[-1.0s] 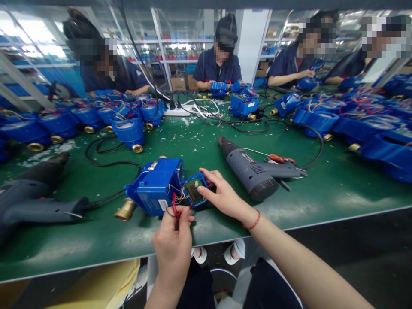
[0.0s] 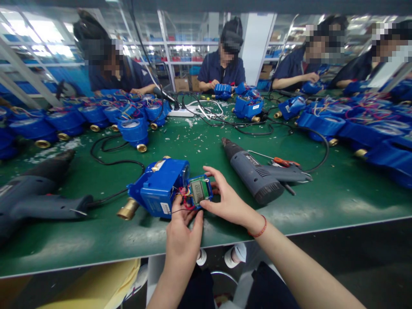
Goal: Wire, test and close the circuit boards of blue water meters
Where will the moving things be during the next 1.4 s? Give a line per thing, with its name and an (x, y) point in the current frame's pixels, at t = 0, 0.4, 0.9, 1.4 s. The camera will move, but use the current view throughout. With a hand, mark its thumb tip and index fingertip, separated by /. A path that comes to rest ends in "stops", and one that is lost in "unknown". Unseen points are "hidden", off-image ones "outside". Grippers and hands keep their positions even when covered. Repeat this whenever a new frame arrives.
right hand: (202, 203)/(203, 170) (203, 205)/(197, 177) (205, 204)/(192, 177) (207, 205)/(188, 179)

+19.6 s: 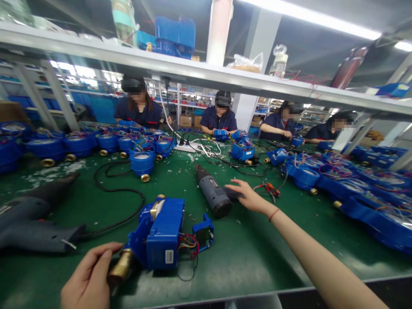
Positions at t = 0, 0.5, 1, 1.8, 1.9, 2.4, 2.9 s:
green LCD circuit board in blue holder: (203, 233) (200, 237) (201, 248) (212, 280) (214, 280) (214, 284) (212, 278)
right hand: (238, 196)/(226, 187) (216, 247)/(194, 224) (212, 240)/(200, 230) (221, 256)/(210, 240) (220, 274)/(215, 238) (210, 293)/(215, 240) (202, 296)/(217, 235)

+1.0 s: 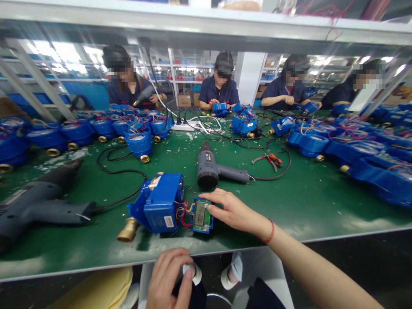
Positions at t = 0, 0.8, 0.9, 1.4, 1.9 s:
green LCD circuit board in blue holder: (202, 215) (213, 239) (215, 239) (216, 242) (213, 238)
right hand: (208, 207)/(196, 199) (216, 219)/(206, 207) (214, 233)/(211, 205) (208, 248)/(210, 206) (199, 250)/(212, 202)

